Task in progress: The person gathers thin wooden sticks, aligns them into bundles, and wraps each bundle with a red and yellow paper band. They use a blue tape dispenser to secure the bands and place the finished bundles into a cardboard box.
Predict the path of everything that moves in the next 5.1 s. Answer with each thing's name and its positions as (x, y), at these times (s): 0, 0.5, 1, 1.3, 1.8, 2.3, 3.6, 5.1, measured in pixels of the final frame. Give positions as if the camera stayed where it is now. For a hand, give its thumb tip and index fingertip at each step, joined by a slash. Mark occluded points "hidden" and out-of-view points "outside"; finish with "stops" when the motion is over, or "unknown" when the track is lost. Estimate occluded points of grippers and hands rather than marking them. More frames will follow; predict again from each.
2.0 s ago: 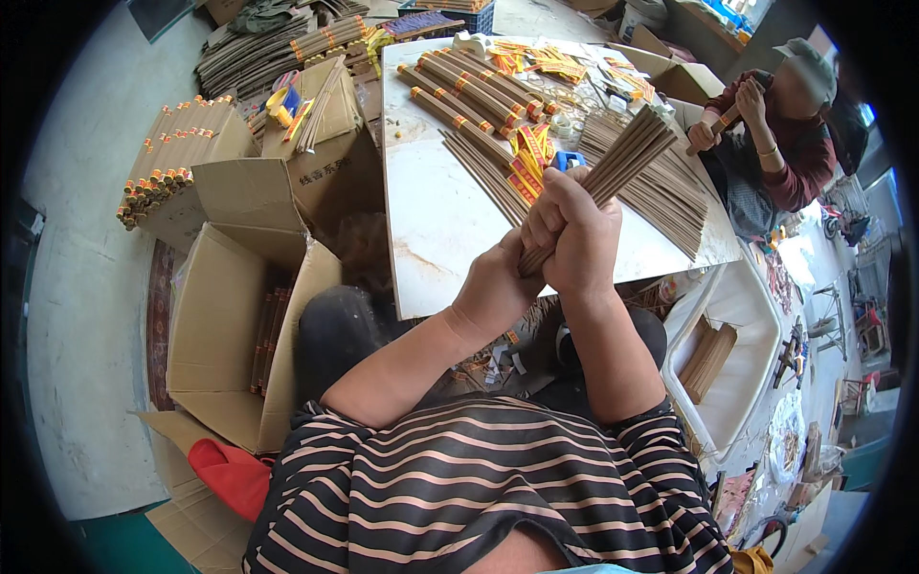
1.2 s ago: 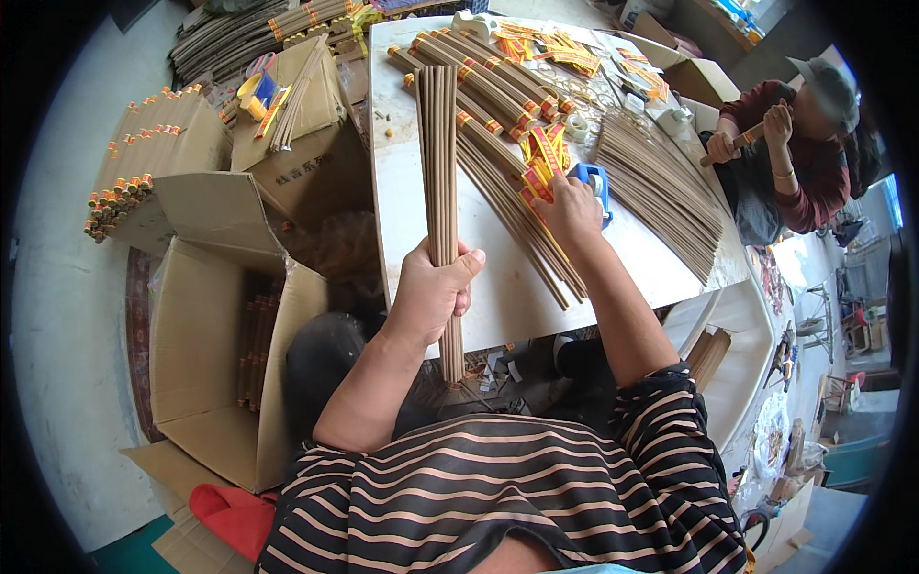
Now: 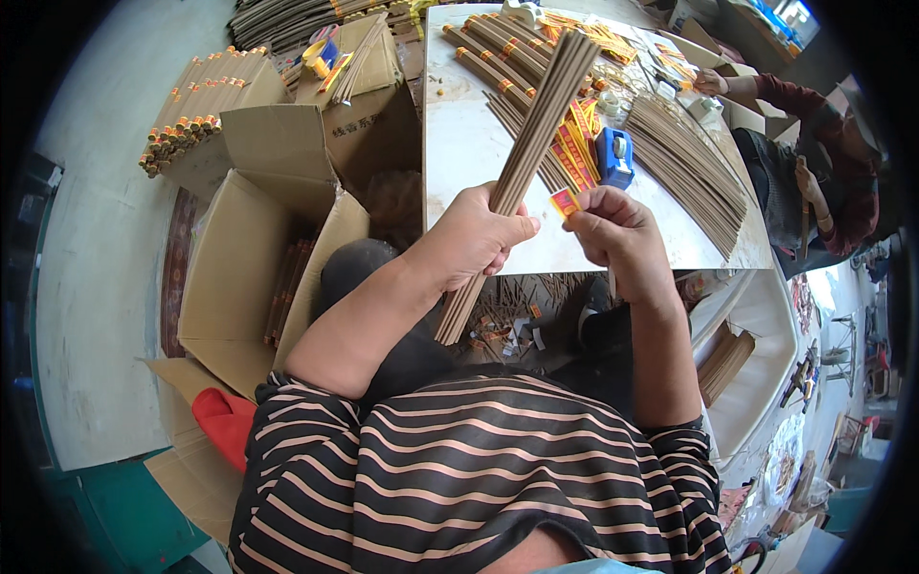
bundle of thin wooden sticks: (510, 194) (534, 227) (529, 235) (528, 236) (542, 229) (551, 246) (551, 229) (539, 246)
red and yellow paper band: (566, 204) (538, 215) (532, 215) (531, 220) (535, 223) (555, 242) (554, 231) (544, 242)
left hand: (539, 222)/(524, 221) (555, 259)/(546, 255) (547, 268)/(541, 256) (558, 270)/(544, 260) (544, 216)/(548, 265) (537, 221)/(545, 284) (548, 232)/(535, 243) (529, 216)/(542, 266)
right hand: (576, 213)/(576, 211) (546, 219)/(556, 232) (535, 220)/(551, 236) (535, 224)/(552, 240) (540, 232)/(554, 239) (553, 249)/(566, 261) (549, 252)/(554, 244) (561, 239)/(629, 124)

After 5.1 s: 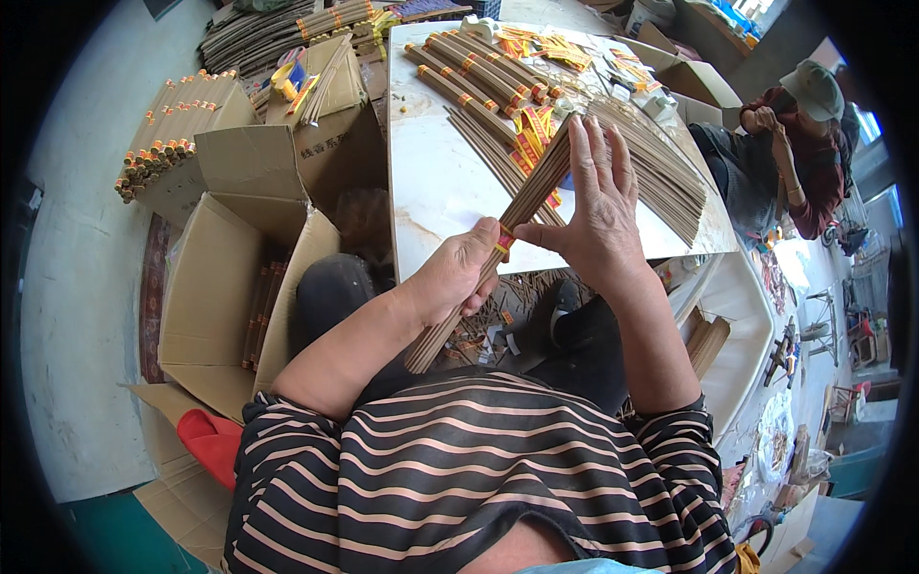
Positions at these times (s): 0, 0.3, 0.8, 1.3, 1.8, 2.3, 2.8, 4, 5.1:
bundle of thin wooden sticks: (500, 244) (500, 241) (478, 205) (483, 199) (495, 219) (500, 220) (494, 221) (512, 247) (457, 227)
red and yellow paper band: (504, 240) (505, 237) (486, 173) (487, 169) (500, 204) (506, 211) (540, 225) (502, 211) (502, 211)
left hand: (488, 215)/(505, 263) (494, 211)/(506, 259) (467, 159)/(491, 177) (468, 156)/(495, 166) (478, 184)/(511, 233) (483, 188)/(509, 244) (478, 188)/(511, 236) (530, 281)/(517, 267) (467, 261)/(460, 242)
right hand: (521, 235)/(574, 121) (530, 223)/(576, 116) (472, 329)/(459, 218) (467, 324)/(452, 213) (523, 181)/(520, 155) (508, 218)/(530, 220) (539, 223)/(547, 230) (541, 156)/(548, 180) (539, 152)/(545, 163)

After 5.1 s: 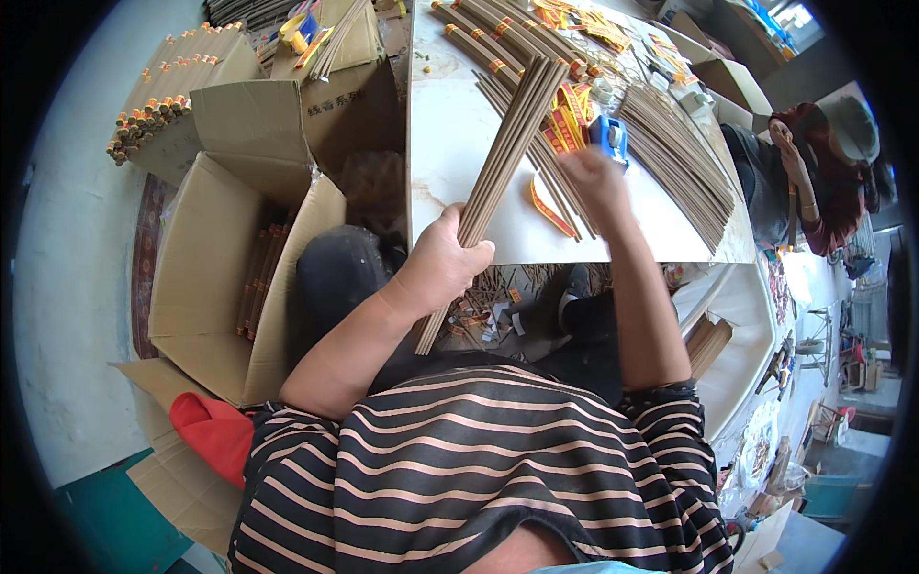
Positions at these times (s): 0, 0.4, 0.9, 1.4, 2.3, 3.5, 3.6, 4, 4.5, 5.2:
bundle of thin wooden sticks: (482, 210) (471, 212) (502, 237) (511, 248) (516, 269) (533, 262) (533, 261) (535, 243) (543, 249) (572, 282)
red and yellow paper band: (549, 210) (528, 166) (490, 250) (509, 276) (525, 293) (555, 303) (556, 300) (557, 283) (565, 284) (580, 329)
left hand: (492, 250)/(484, 226) (486, 244)/(479, 223) (508, 266)/(504, 240) (515, 281)/(504, 248) (541, 297)/(527, 266) (516, 244)/(533, 284) (516, 245)/(535, 283) (524, 242)/(529, 268) (545, 262)/(523, 252) (560, 278)/(551, 325)
right hand: (580, 136)/(583, 147) (542, 184)/(538, 185) (509, 229)/(523, 248) (515, 246)/(533, 264) (522, 263)/(532, 260) (537, 269)/(555, 273) (536, 269)/(556, 274) (536, 258)/(577, 234) (547, 265)/(546, 267) (577, 306)/(560, 276)

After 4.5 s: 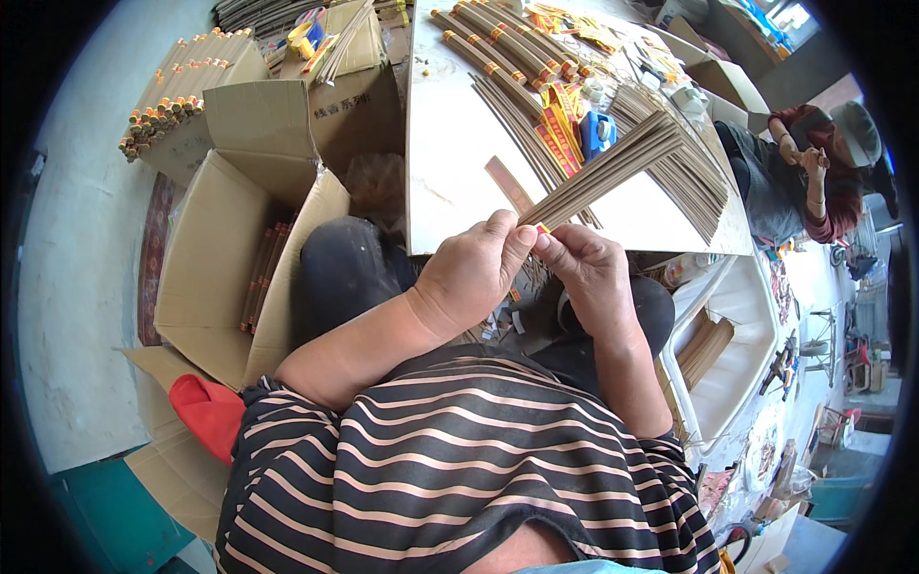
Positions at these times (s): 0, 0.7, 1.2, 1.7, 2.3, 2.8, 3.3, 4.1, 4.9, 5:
bundle of thin wooden sticks: (531, 225) (557, 251) (550, 234) (540, 238) (541, 239) (529, 221) (536, 214) (547, 202) (558, 134) (569, 133)
red and yellow paper band: (538, 228) (557, 253) (548, 233) (539, 238) (536, 249) (537, 244) (534, 217) (534, 216) (568, 123) (582, 119)
left hand: (532, 234)/(514, 230) (544, 244)/(541, 298) (534, 223)/(541, 277) (539, 243)/(531, 250) (525, 274)/(546, 208) (510, 244)/(523, 192) (526, 246)/(530, 184) (526, 212)/(543, 226) (564, 114)/(574, 131) (579, 111)/(586, 127)
right hand: (535, 239)/(536, 245) (562, 273)/(546, 247) (552, 249)/(543, 225) (544, 237)/(542, 231) (547, 236)/(551, 236) (534, 221)/(537, 217) (539, 219)/(544, 195) (547, 228)/(552, 192) (601, 150)/(611, 168) (598, 152)/(608, 168)

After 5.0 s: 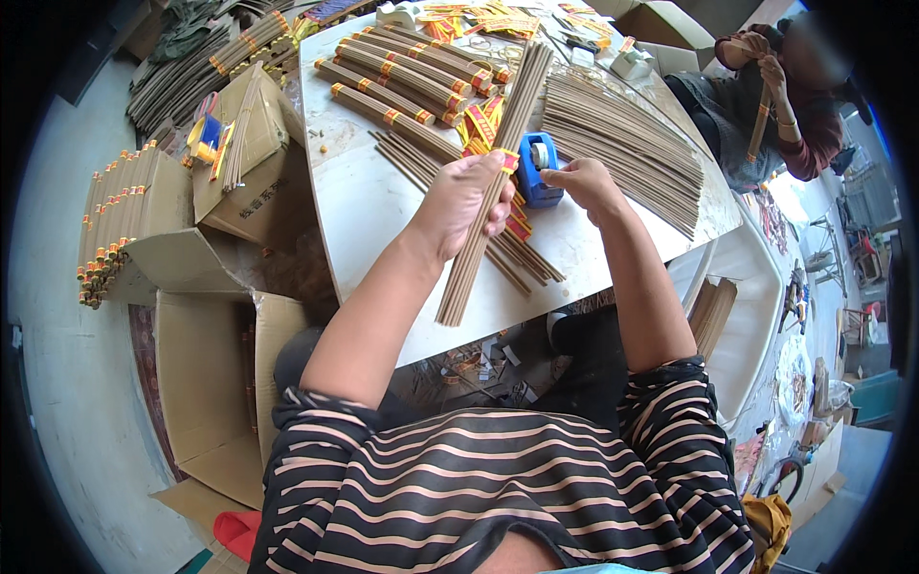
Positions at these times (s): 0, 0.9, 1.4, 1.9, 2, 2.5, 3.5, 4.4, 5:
bundle of thin wooden sticks: (494, 187) (522, 174) (521, 174) (526, 171) (526, 170) (531, 222) (498, 327) stops
red and yellow paper band: (505, 162) (528, 146) (528, 146) (532, 146) (530, 146) (541, 203) (502, 318) stops
piece of clear tape: hidden hidden hidden hidden (547, 205) (585, 262) (521, 370) (518, 335) (509, 341)
left hand: (498, 155)/(513, 169) (526, 140)/(531, 153) (528, 140)/(534, 152) (530, 138)/(534, 152) (529, 139)/(534, 151) (535, 196)/(543, 213) (526, 354)/(525, 320) (520, 350)/(520, 332) (518, 350)/(522, 314)
right hand: (541, 175)/(557, 189) (553, 197)/(555, 201) (551, 196)/(553, 206) (551, 194)/(551, 202) (553, 195)/(551, 203) (592, 270)/(595, 274) (530, 387)/(532, 382) (521, 353)/(535, 348) (515, 360)/(522, 358)

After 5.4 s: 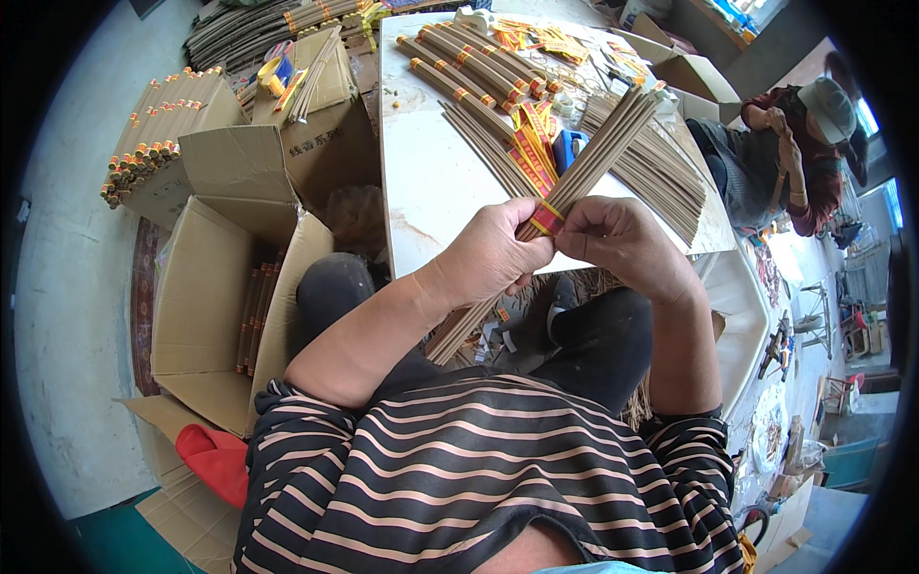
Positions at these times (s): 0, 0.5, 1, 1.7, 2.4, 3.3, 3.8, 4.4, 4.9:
bundle of thin wooden sticks: (543, 222) (540, 222) (538, 219) (541, 220) (553, 218) (570, 215) (581, 216) (583, 207) (574, 198)
red and yellow paper band: (546, 218) (545, 218) (541, 215) (542, 219) (549, 221) (562, 234) (568, 243) (566, 244) (560, 225)
left hand: (555, 248)/(560, 232) (556, 243)/(559, 229) (555, 240)/(556, 215) (555, 244)/(558, 224) (560, 220)/(562, 235) (553, 207)/(581, 225) (550, 208)/(595, 240) (543, 204)/(607, 221) (539, 184)/(600, 191)
right hand: (559, 243)/(562, 247) (556, 239)/(559, 240) (555, 229)/(556, 232) (554, 227)/(559, 235) (558, 232)/(568, 241) (565, 235)/(576, 234) (572, 244)/(578, 228) (590, 249)/(559, 194) (568, 212)/(552, 183)

